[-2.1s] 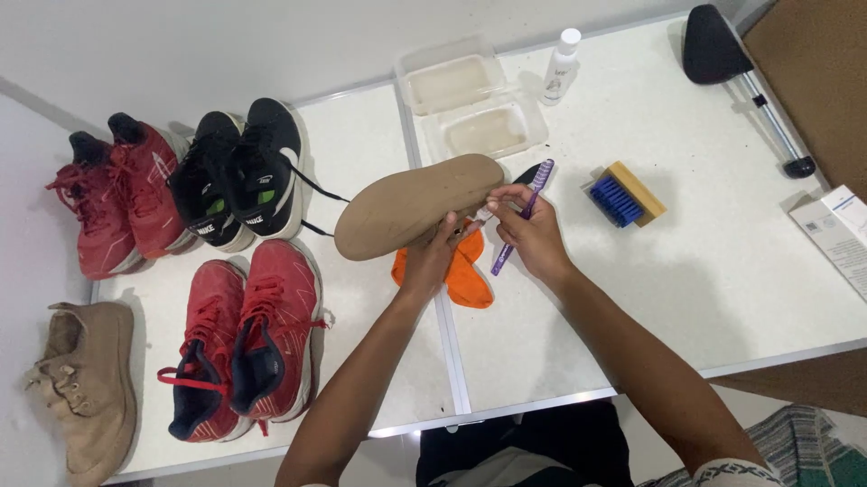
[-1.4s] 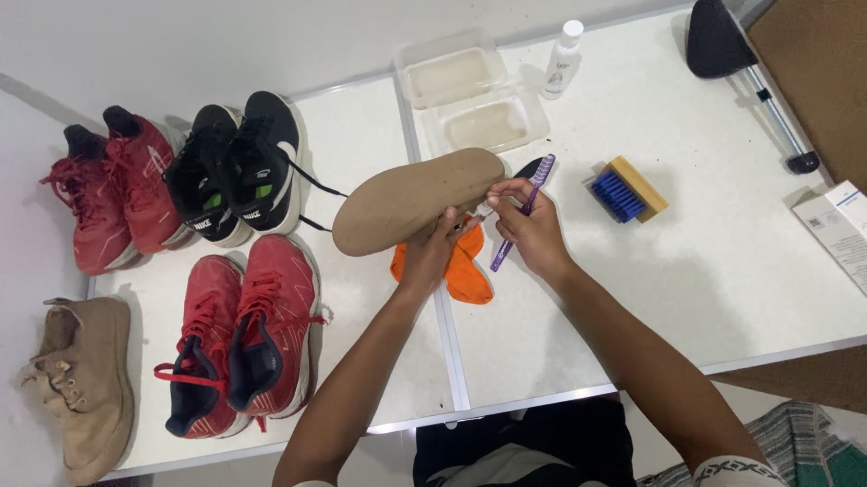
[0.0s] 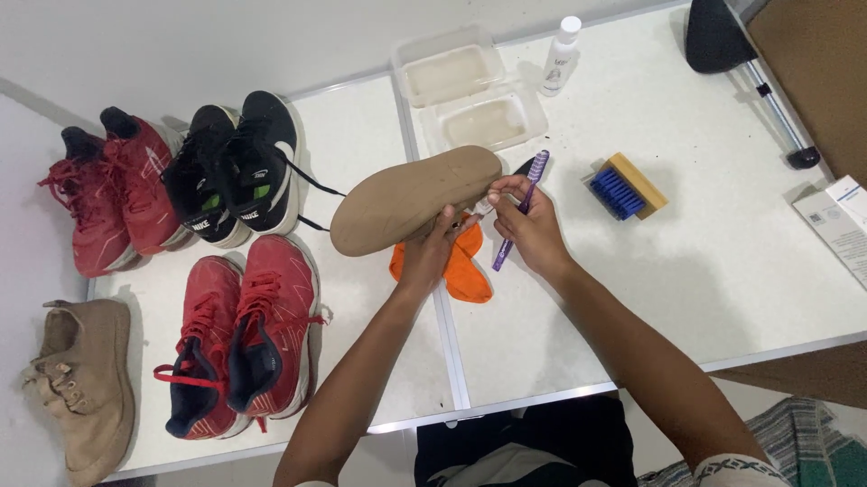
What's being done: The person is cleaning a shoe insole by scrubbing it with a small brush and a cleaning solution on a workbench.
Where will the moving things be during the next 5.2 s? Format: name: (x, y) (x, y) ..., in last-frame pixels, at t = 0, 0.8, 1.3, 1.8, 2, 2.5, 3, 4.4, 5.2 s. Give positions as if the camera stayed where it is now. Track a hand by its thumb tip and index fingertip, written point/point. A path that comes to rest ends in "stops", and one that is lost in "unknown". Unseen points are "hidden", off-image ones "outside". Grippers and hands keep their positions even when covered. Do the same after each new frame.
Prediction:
purple toothbrush: (522, 210) (520, 212) (521, 211) (521, 212) (531, 204) (530, 191) (528, 190) (504, 216) (493, 207)
left hand: (453, 201)/(443, 181) (453, 201)/(442, 186) (451, 205)/(442, 184) (453, 201)/(441, 180) (453, 203)/(444, 187) (460, 206)/(462, 202) (458, 202)/(448, 199) (462, 207)/(453, 197) (463, 216)/(457, 194)
right hand: (488, 197)/(491, 186) (492, 197)/(492, 194) (487, 198)/(491, 181) (486, 200)/(487, 186) (502, 187)/(502, 178) (510, 183)/(512, 175) (500, 186)/(515, 186) (478, 214)/(491, 211) (487, 206)/(485, 204)

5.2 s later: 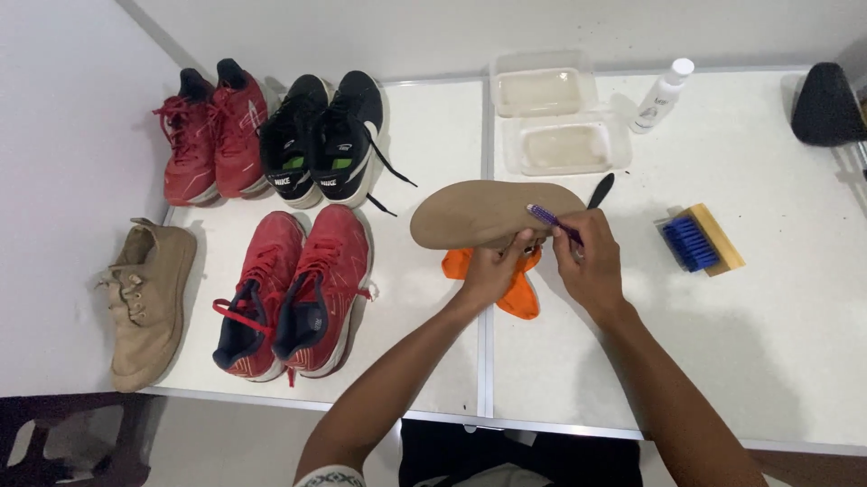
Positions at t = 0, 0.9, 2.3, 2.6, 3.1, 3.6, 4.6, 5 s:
tan shoe: (493, 215) (485, 213) (479, 215) (474, 214) (481, 217) (475, 213) (474, 215) (482, 215)
left hand: (536, 230)/(532, 208) (527, 224)/(516, 208) (524, 222)/(508, 211) (524, 218)/(505, 208) (528, 227)/(510, 212) (521, 221)/(509, 210) (523, 219)/(504, 206) (527, 222)/(507, 213)
right hand: (559, 226)/(558, 224) (567, 218)/(566, 215) (566, 219)/(568, 216) (572, 218)/(574, 214) (572, 216)/(570, 212) (570, 217)/(571, 215) (566, 219)/(564, 215) (558, 226)/(557, 224)

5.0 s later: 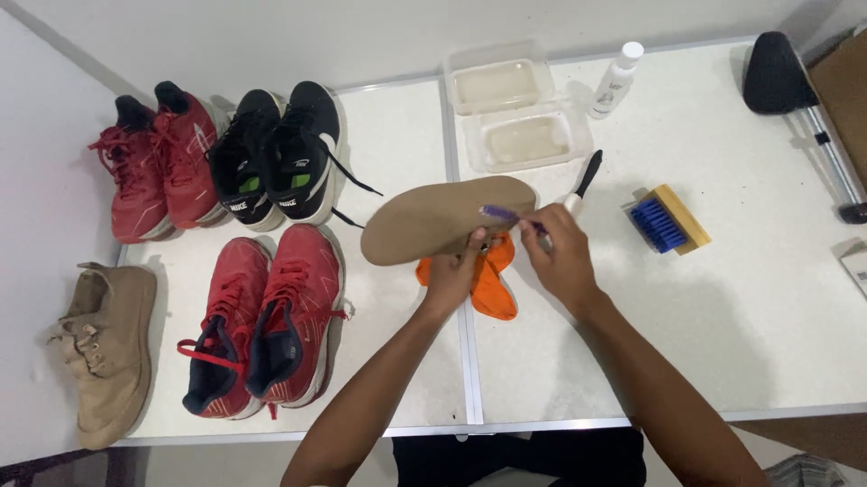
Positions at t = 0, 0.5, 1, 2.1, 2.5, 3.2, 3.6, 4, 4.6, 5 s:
purple toothbrush: (524, 222) (533, 216) (551, 216) (546, 216) (525, 225) (548, 210) (545, 215) (538, 220) (549, 212) (546, 214)
left hand: (491, 223)/(472, 213) (493, 228)/(478, 215) (490, 228)/(478, 219) (493, 232)/(479, 222) (491, 224)/(489, 238) (494, 228)/(476, 215) (492, 231)/(482, 223) stops
right hand: (524, 221)/(522, 219) (531, 215)/(529, 215) (539, 207)/(542, 214) (534, 210)/(541, 211) (520, 219)/(523, 221) (540, 207)/(545, 206) (538, 210)/(539, 207) (531, 214)/(532, 213) (542, 206)/(542, 205) (540, 207)/(540, 206)

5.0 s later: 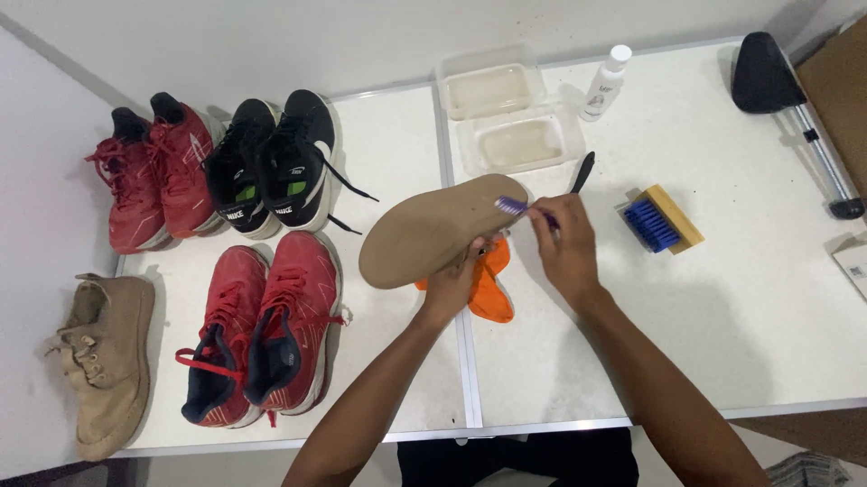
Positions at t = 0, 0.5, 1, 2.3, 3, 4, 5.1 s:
left hand: (487, 234)/(477, 227) (488, 232)/(471, 227) (501, 243)/(486, 217) (512, 245)/(510, 234) (493, 247)/(498, 237) (500, 245)/(498, 234) (495, 231)/(482, 223)
right hand: (534, 209)/(534, 208) (530, 212)/(529, 209) (537, 208)/(538, 207) (521, 217)/(521, 214) (533, 210)/(532, 206) (523, 217)/(524, 215) (515, 218)/(521, 217)

